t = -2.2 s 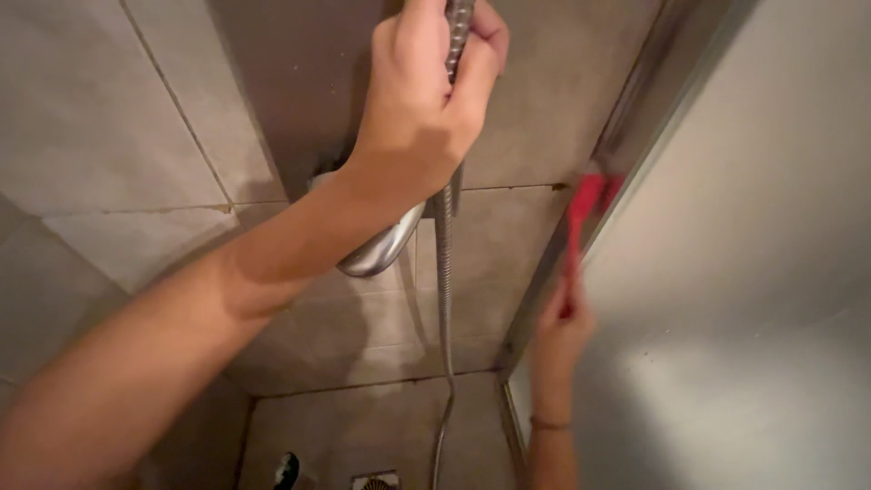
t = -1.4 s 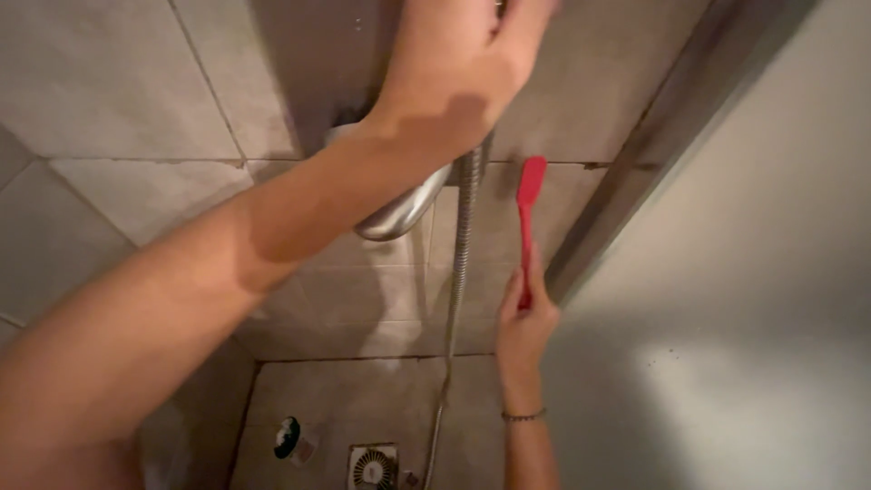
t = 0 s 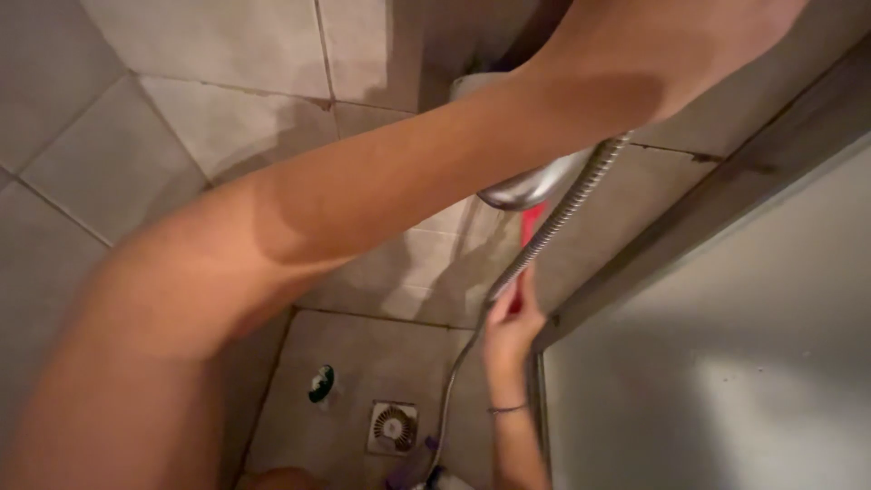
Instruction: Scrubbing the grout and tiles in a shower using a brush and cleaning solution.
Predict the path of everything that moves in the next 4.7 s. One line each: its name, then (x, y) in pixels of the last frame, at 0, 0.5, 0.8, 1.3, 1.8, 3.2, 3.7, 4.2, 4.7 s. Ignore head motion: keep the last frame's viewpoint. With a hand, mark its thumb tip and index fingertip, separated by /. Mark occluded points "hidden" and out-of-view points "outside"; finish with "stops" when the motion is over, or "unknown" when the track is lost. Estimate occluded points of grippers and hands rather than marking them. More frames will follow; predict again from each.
red scrub brush: (527, 242) (504, 231) (504, 232) (503, 243) (508, 275) (376, 386) (371, 383) (388, 381) (557, 323)
white cleaner bottle with green cap: (325, 389) (325, 389) (325, 389) (325, 389) (325, 389) (238, 217) (227, 192) (291, 281) (324, 321)
metal shower hose: (540, 240) (522, 251) (512, 257) (495, 267) (353, 289) (446, 189) stops
right hand: (516, 281)/(531, 261) (494, 262)/(503, 242) (492, 268)/(497, 255) (495, 272)/(504, 255) (501, 309)/(513, 287) (386, 388)/(370, 431) (384, 390)/(369, 435) (399, 387)/(387, 432) (529, 359)/(555, 324)

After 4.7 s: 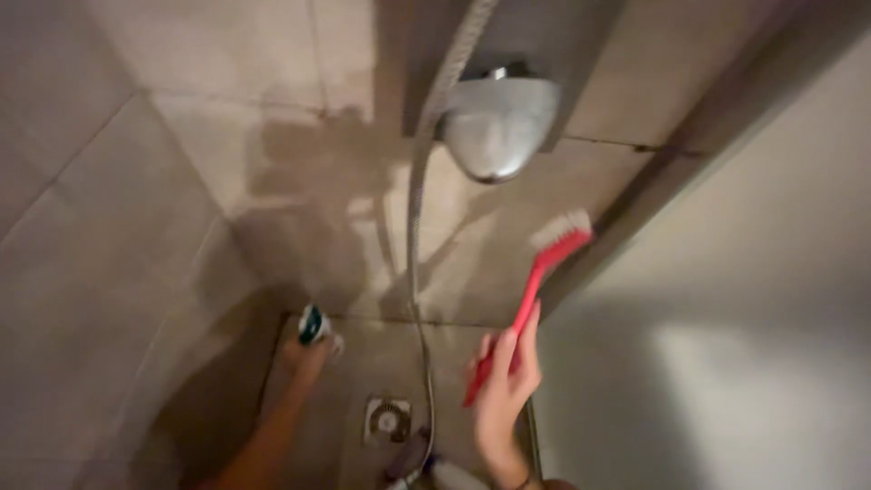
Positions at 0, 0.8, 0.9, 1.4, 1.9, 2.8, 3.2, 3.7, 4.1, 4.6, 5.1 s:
red scrub brush: (529, 299) (496, 191) (546, 185) (589, 189) (628, 197) (561, 219) (628, 238) (658, 190) (654, 205) (649, 209) (632, 188)
white cleaner bottle with green cap: (318, 333) (319, 345) (309, 335) (309, 346) (315, 350) (324, 356) stops
left hand: (344, 329)/(328, 322) (332, 336)/(319, 328) (329, 338)/(315, 328) (329, 349)/(304, 330) (358, 323)/(337, 308) (453, 344)/(453, 330) (454, 341)/(452, 326) (465, 340)/(463, 325) (469, 342)/(464, 327) (485, 344)/(484, 331) (484, 342)/(484, 329)
right hand: (509, 333)/(529, 302) (490, 230)/(501, 192) (533, 229)/(539, 206) (572, 223)/(594, 193) (595, 231)/(593, 231) (547, 247)/(561, 216) (615, 258)/(638, 241) (632, 220)/(658, 195) (631, 235)/(659, 213) (627, 239)/(656, 211) (605, 220)/(626, 194)

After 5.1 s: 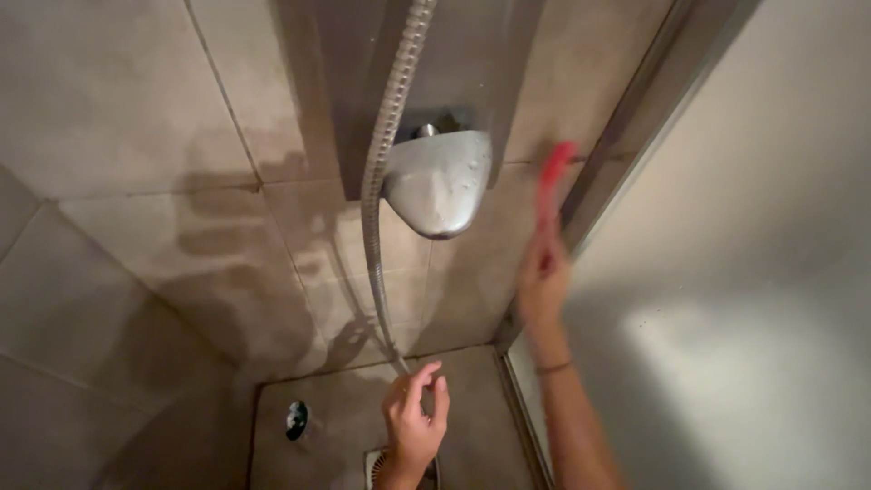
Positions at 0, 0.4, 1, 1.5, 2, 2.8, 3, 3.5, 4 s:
red scrub brush: (547, 207) (528, 210) (409, 231) (447, 228) (445, 238) (430, 253) (410, 231) (352, 200) (285, 196)
left hand: (439, 378)/(436, 365) (449, 390)/(448, 378) (434, 392)/(431, 382) (431, 401)/(431, 391) (425, 404)/(424, 393) (403, 387)/(396, 374) (408, 400)/(398, 379) (379, 417)/(375, 395) (365, 415)/(361, 398)
right hand: (530, 240)/(544, 213) (512, 243)/(516, 227) (415, 263)/(414, 227) (447, 259)/(455, 223) (443, 271)/(453, 239) (429, 286)/(437, 254) (408, 260)/(415, 225) (384, 241)/(357, 200) (331, 221)/(285, 193)

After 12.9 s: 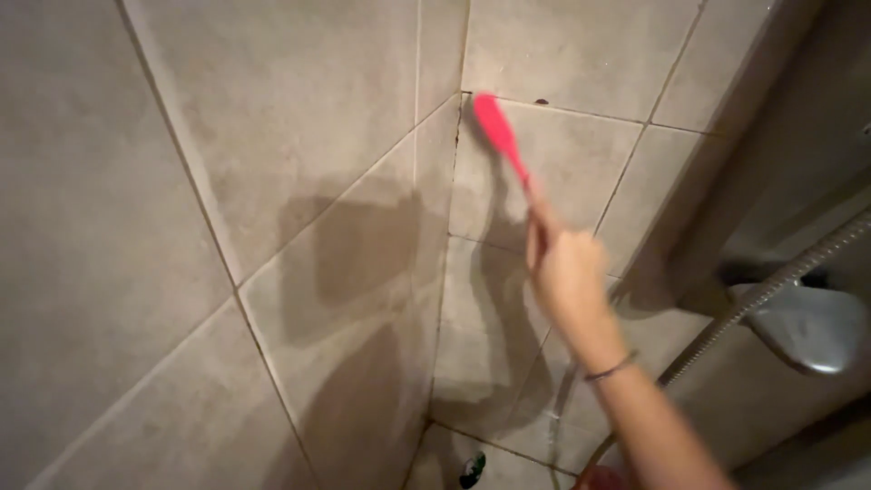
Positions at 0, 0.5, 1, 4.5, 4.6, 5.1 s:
red scrub brush: (525, 180) (587, 168) (579, 147) (481, 138) (480, 148) (468, 48)
right hand: (532, 225)/(527, 187) (618, 195)/(589, 155) (628, 173)/(576, 133) (497, 165)/(515, 158) (498, 162)/(516, 155) (599, 147)/(635, 137)

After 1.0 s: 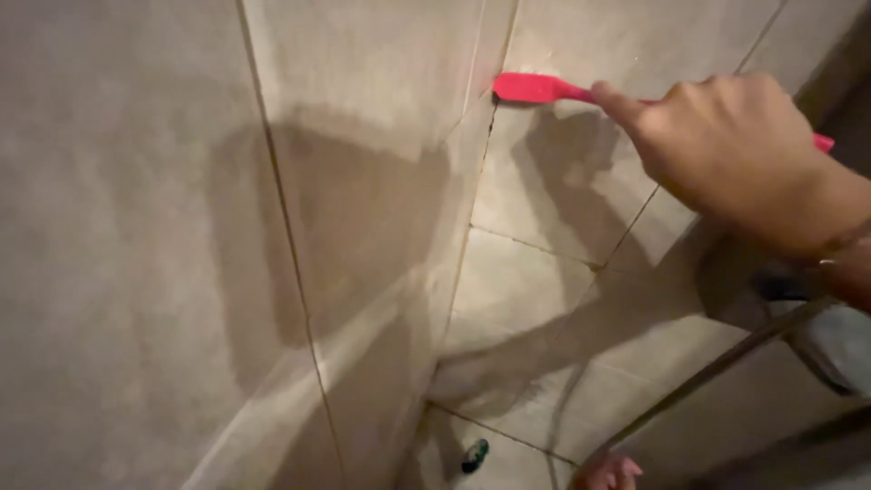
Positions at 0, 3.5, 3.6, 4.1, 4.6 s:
red scrub brush: (619, 99) (503, 91) (500, 104) outside (528, 32)
left hand: (634, 463)/(633, 467) (639, 472)/(639, 478) (638, 469)/(639, 476) (620, 452)/(618, 455) (608, 429)/(608, 434)
right hand: (676, 130)/(617, 83) (519, 123)/(539, 116) (521, 120)/(541, 113) (633, 107)/(674, 97) unknown

